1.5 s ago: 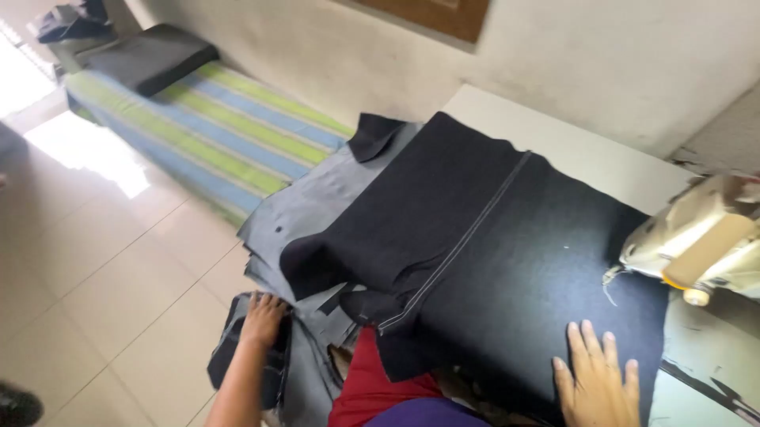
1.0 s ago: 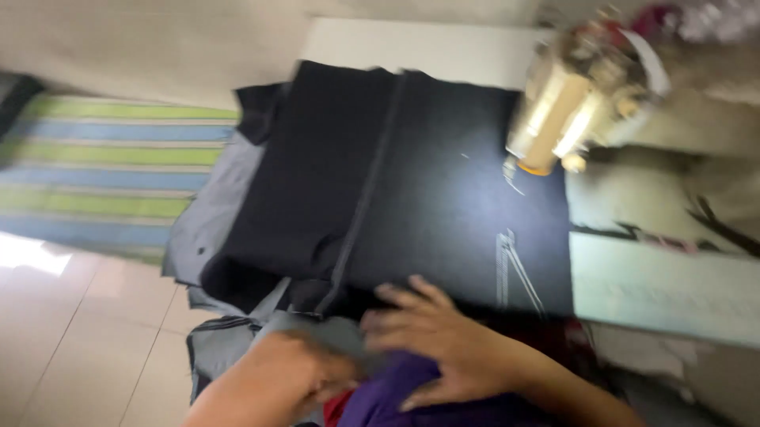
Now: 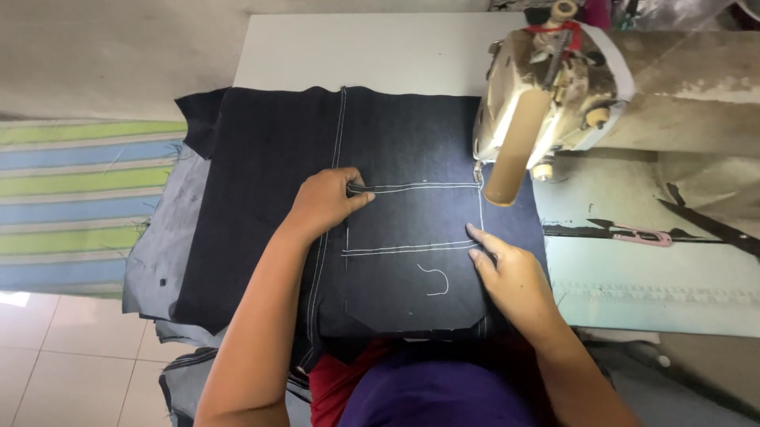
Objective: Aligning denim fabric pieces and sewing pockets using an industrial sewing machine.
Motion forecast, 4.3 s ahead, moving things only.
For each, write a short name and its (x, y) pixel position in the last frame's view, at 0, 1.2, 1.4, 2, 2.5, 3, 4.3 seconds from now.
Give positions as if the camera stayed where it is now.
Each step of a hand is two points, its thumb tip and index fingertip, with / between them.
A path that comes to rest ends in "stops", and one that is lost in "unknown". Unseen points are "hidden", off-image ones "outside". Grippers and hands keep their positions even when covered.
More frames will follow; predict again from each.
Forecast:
left hand: (368, 198)/(362, 195) (458, 207)/(457, 188) (459, 194)/(462, 185) (459, 199)/(462, 195) (457, 199)/(455, 193) (458, 200)/(460, 177) (468, 230)/(473, 189)
right hand: (479, 255)/(468, 229) (456, 264)/(480, 265) (456, 267)/(481, 266) (454, 267)/(478, 265) (460, 257)/(473, 266) (465, 253)/(478, 268) (470, 255)/(467, 219)

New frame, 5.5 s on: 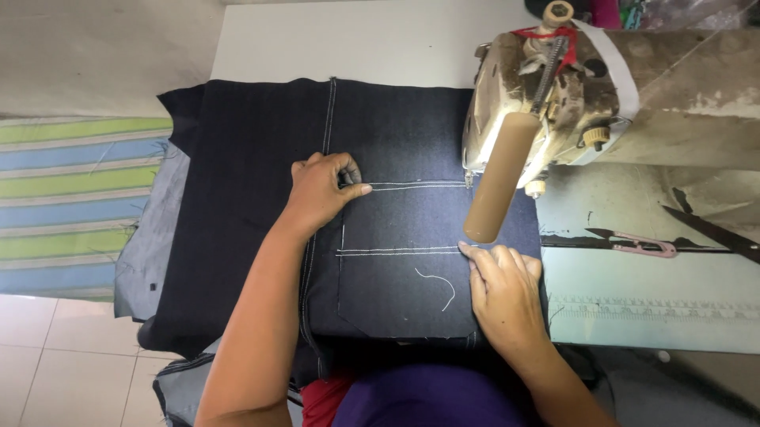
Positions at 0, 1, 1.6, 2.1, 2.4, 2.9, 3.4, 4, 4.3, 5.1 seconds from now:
denim pocket piece with white stitching: (407, 257) (405, 255) (405, 256) (404, 256) (403, 260) (400, 252) (389, 261) stops
left hand: (372, 191)/(356, 188) (460, 240)/(465, 203) (470, 270)/(468, 209) (473, 267)/(471, 208) (354, 205)/(347, 170) (444, 189)/(444, 160) (439, 203)/(428, 190) (437, 200)/(442, 191) (453, 260)/(456, 215) (444, 253)/(449, 207)
right hand: (475, 265)/(459, 246) (463, 311)/(485, 270) (484, 327)/(475, 320) (513, 240)/(515, 227) (468, 292)/(464, 272) (459, 289)/(456, 265) (457, 301)/(446, 276) (459, 298)/(455, 272) (461, 274)/(458, 256) (456, 260)/(454, 221)

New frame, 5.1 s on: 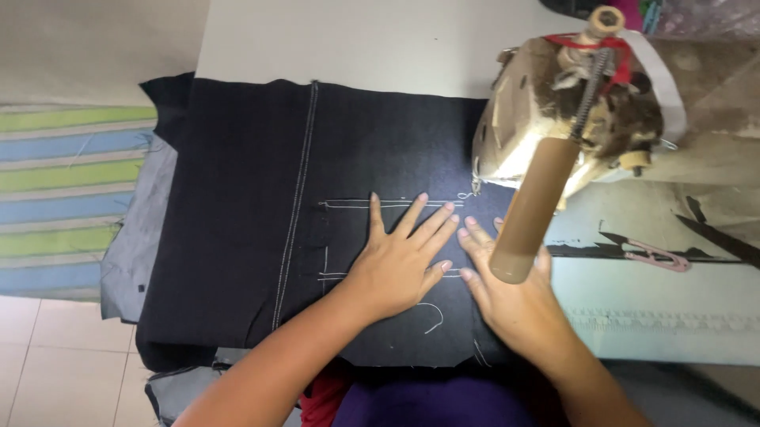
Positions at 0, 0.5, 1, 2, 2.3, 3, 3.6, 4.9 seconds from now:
denim pocket piece with white stitching: (395, 280) (411, 265) stops
large dark denim panel: (335, 229) (348, 219) (345, 225) stops
left hand: (451, 267)/(456, 218) (465, 252)/(471, 205) (464, 257)/(466, 214) (394, 218)/(400, 179) (352, 198)/(335, 184) (344, 192)/(340, 191) (347, 193)/(339, 183) (430, 259)/(455, 255)
right hand: (464, 274)/(461, 233) (511, 257)/(503, 222) (485, 310)/(503, 288) (500, 345)/(479, 319) (504, 349)/(476, 328) (483, 337)/(475, 326) (487, 339)/(481, 326) (473, 308)/(498, 303)

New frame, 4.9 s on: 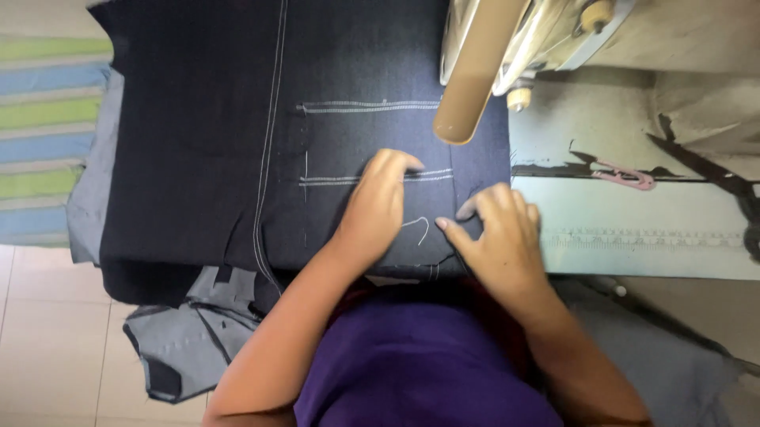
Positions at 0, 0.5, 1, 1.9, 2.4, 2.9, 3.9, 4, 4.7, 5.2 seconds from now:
denim pocket piece with white stitching: (376, 185) (377, 188) (380, 187) (364, 182) (364, 185) (368, 185) (384, 188) (383, 187) (374, 204) (371, 203)
pink thread snips: (616, 173) (616, 173) (612, 173) (430, 284) (414, 336) (449, 232) (555, 197) (598, 174) (652, 150) (652, 150)
left hand: (398, 173)/(424, 169) (408, 176)/(428, 158) (431, 253)/(445, 222) (380, 230)/(390, 192) (388, 242)/(398, 216) (407, 224)/(405, 218) (438, 258)/(440, 235) (435, 258)/(445, 241) (412, 157)/(413, 143) (436, 129)/(444, 111)
right hand: (442, 225)/(466, 219) (449, 241)/(452, 216) (601, 170)/(600, 172) (406, 277)/(410, 284) (400, 333)/(392, 337) (441, 236)/(446, 229) (525, 203)/(547, 206) (559, 192)/(589, 173) (436, 211)/(454, 204) (427, 203)/(460, 203)

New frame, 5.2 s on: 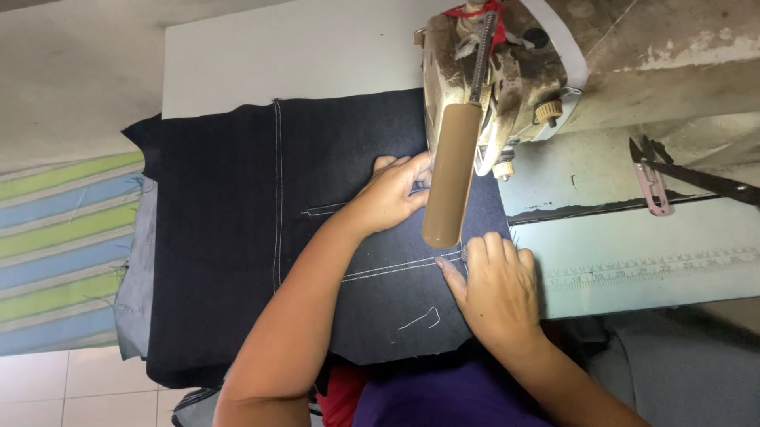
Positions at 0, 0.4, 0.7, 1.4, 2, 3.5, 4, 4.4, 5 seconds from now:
denim pocket piece with white stitching: (386, 275) (386, 276) (385, 276) (384, 277) (386, 275) (395, 260) (395, 262) (394, 257) (391, 262)
left hand: (435, 196)/(439, 178) (434, 193)/(439, 189) (430, 192)/(435, 172) (432, 247)/(434, 212) (441, 258)/(441, 211) (335, 200)/(326, 203) (431, 237)/(438, 199) (437, 234)/(440, 191) (437, 246)/(432, 207)
right hand: (439, 267)/(471, 262) (440, 264)/(464, 271) (448, 255)/(457, 264) (447, 245)/(463, 261) (480, 228)/(473, 191) (454, 232)/(448, 201) (456, 240)/(455, 211) (465, 231)/(459, 203) (464, 279)/(472, 255)

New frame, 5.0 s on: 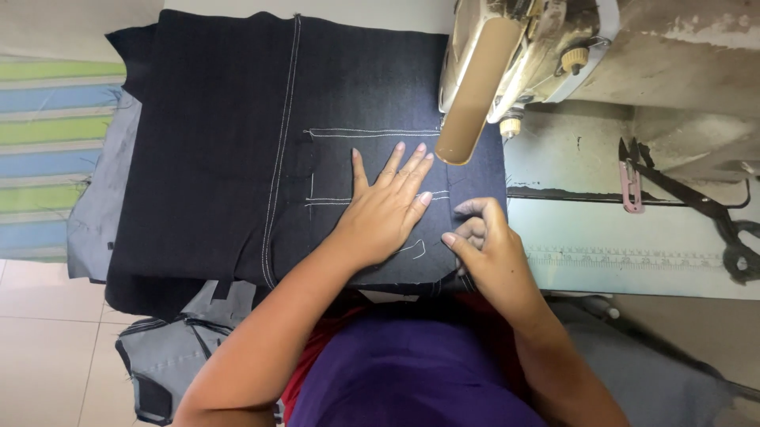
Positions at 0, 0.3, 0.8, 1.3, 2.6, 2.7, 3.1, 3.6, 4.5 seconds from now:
left hand: (430, 196)/(431, 161) (442, 218)/(444, 170) (446, 319)/(457, 270) (445, 274)/(427, 249) (425, 269)/(431, 264) (421, 256)/(435, 253) (427, 134)/(424, 124) (431, 137)/(425, 131) (431, 137)/(423, 135)
right hand: (448, 234)/(459, 213) (448, 238)/(452, 217) (453, 235)/(442, 233) (446, 252)/(445, 244) (455, 259)/(441, 246) (475, 272)/(445, 242) (469, 255)/(446, 237) (465, 241)/(445, 231) (454, 237)/(442, 230)

